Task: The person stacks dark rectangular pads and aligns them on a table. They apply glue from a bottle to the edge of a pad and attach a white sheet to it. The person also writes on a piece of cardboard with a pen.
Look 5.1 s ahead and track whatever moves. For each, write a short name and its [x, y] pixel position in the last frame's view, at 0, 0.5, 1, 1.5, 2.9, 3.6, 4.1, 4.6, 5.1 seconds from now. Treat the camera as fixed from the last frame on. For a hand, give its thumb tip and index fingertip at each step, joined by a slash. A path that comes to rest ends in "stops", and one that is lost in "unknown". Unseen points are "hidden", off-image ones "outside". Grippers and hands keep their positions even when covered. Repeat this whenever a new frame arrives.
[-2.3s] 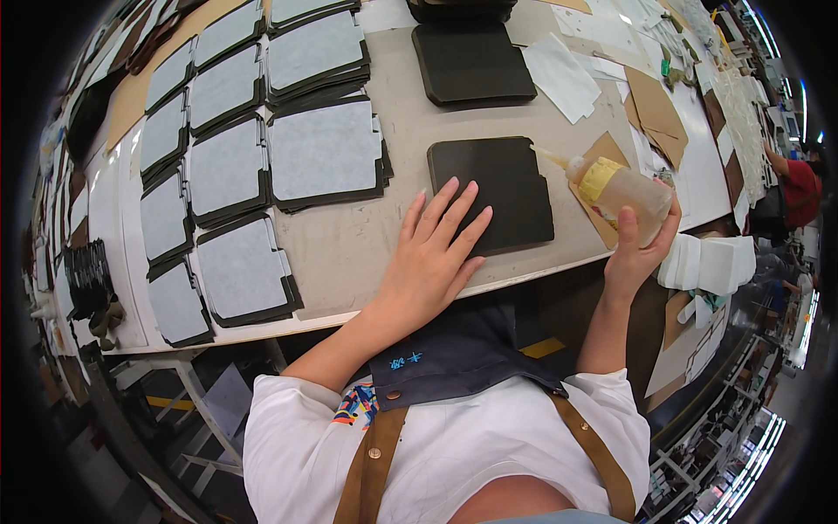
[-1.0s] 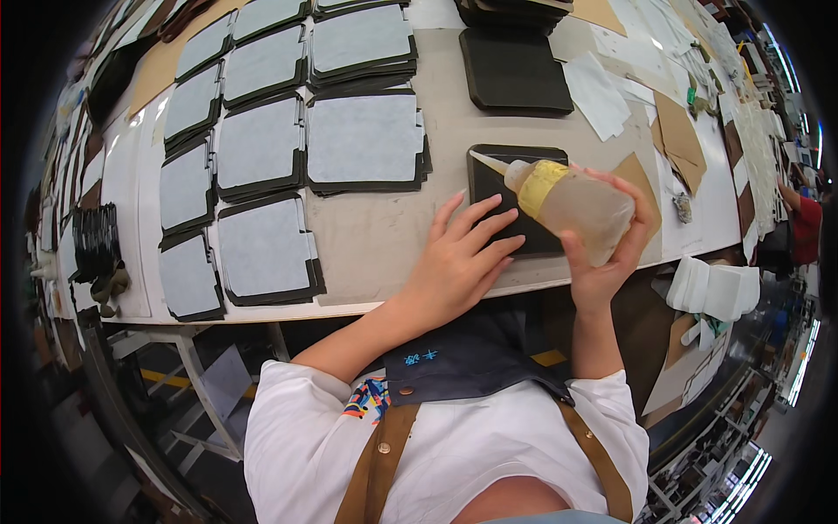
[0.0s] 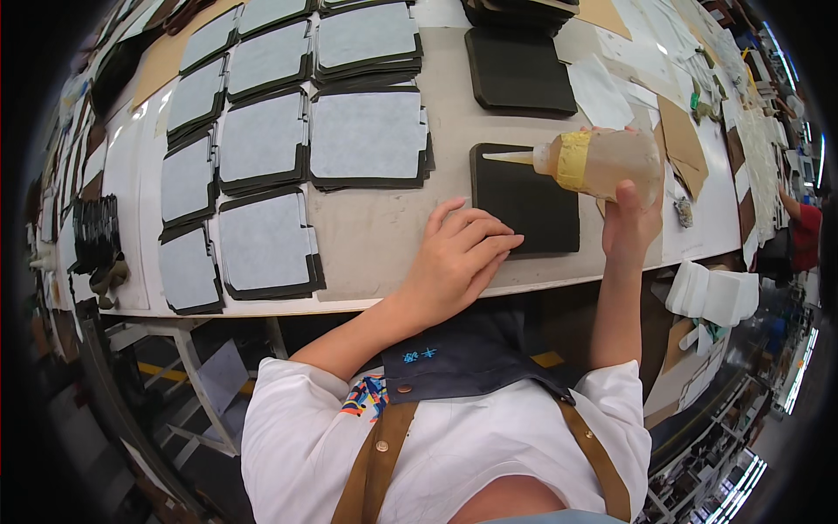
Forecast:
glue bottle with yellow label: [596, 162] [583, 144] [580, 170] [650, 187] [657, 183] [663, 201] [659, 210] [659, 244] [637, 301]
left hand: [497, 253]/[516, 241] [502, 266]/[514, 259] [520, 316]/[516, 300] [512, 327]/[494, 316] [508, 314]/[505, 305] stops
right hand: [627, 181]/[635, 134] [607, 157]/[617, 107] [609, 183]/[605, 124] [697, 202]/[642, 144] [689, 194]/[679, 147] [693, 217]/[687, 166] [689, 230]/[682, 172] [694, 266]/[684, 206] [652, 330]/[667, 290]

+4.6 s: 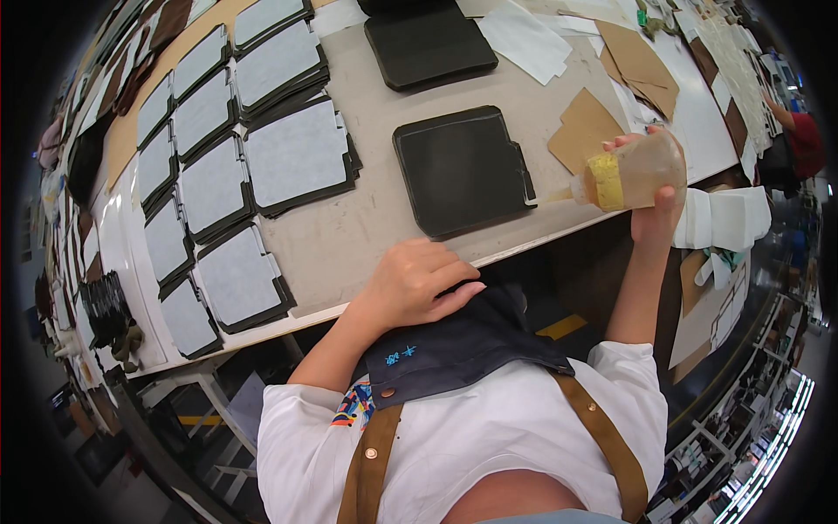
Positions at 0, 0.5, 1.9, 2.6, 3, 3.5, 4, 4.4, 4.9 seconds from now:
glue bottle with yellow label: [628, 176] [622, 246] [582, 241] [655, 178] [661, 183] [557, 159] [515, 170] [620, 152] [644, 172]
right hand: [673, 191]/[649, 126] [643, 276]/[657, 226] [639, 281]/[624, 197] [684, 202]/[674, 181] [691, 218]/[682, 182] [576, 176]/[610, 151] [506, 200]/[579, 155] [668, 187]/[631, 139] [666, 183]/[689, 185]

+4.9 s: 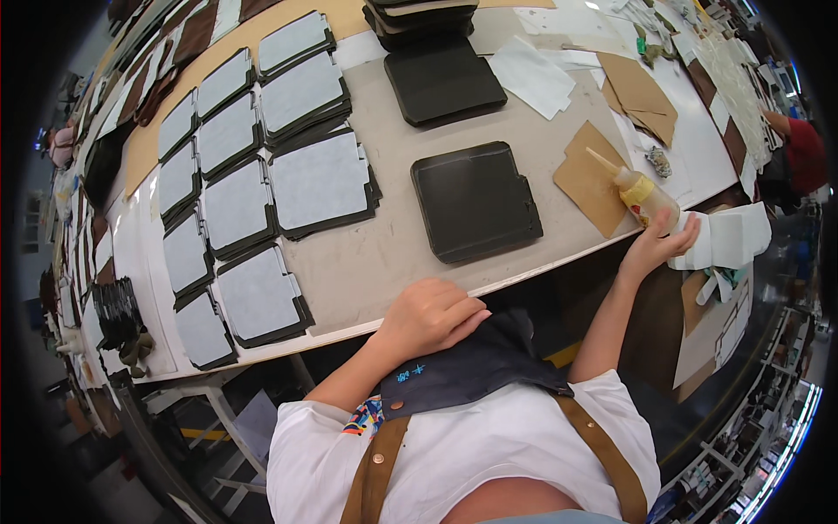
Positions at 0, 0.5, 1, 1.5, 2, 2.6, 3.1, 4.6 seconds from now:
thin white sheet: [533, 76] [534, 67] [538, 82] [557, 92] [655, 42] [505, 177] [491, 206] [473, 197]
left hand: [484, 314]/[478, 311] [479, 318]/[479, 320] [535, 122]/[534, 109] [515, 115]/[510, 107] [558, 84]/[545, 83] [478, 147]/[496, 143] [456, 223]/[424, 164] [444, 219]/[436, 195]
right hand: [665, 208]/[688, 209] [541, 99]/[544, 96] [540, 94]/[555, 99] [582, 70]/[588, 82] [660, 76]/[664, 67] [570, 182]/[568, 149] [532, 188]/[532, 188] [516, 181]/[515, 165]

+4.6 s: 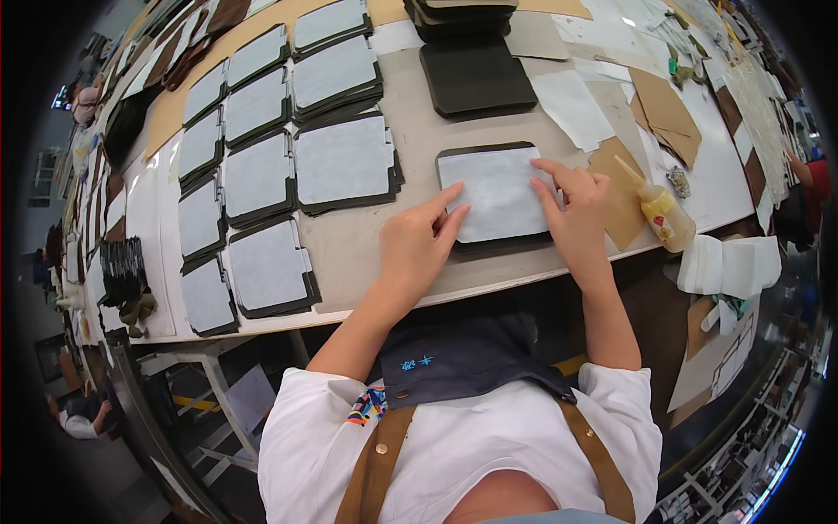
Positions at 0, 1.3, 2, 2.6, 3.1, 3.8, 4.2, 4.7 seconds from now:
thin white sheet: [495, 194] [494, 195] [492, 192] [495, 193] [495, 193] [489, 202] [417, 128] [331, 25]
dark notched rectangular pad: [496, 195] [496, 195] [496, 195] [496, 195] [496, 195] [490, 205] [419, 128] [331, 25]
left hand: [463, 212]/[458, 188] [445, 211]/[446, 180] [482, 229]/[474, 167] [473, 289]/[471, 208] [458, 286]/[455, 234] [427, 198]/[450, 218] [379, 115]/[372, 117] [299, 20]/[303, 21]
right hand: [538, 183]/[538, 167] [537, 186]/[537, 172] [502, 216]/[521, 149] [530, 266]/[557, 190] [530, 262]/[535, 234] [520, 253]/[525, 250] [549, 231]/[554, 221] [549, 225]/[555, 216]

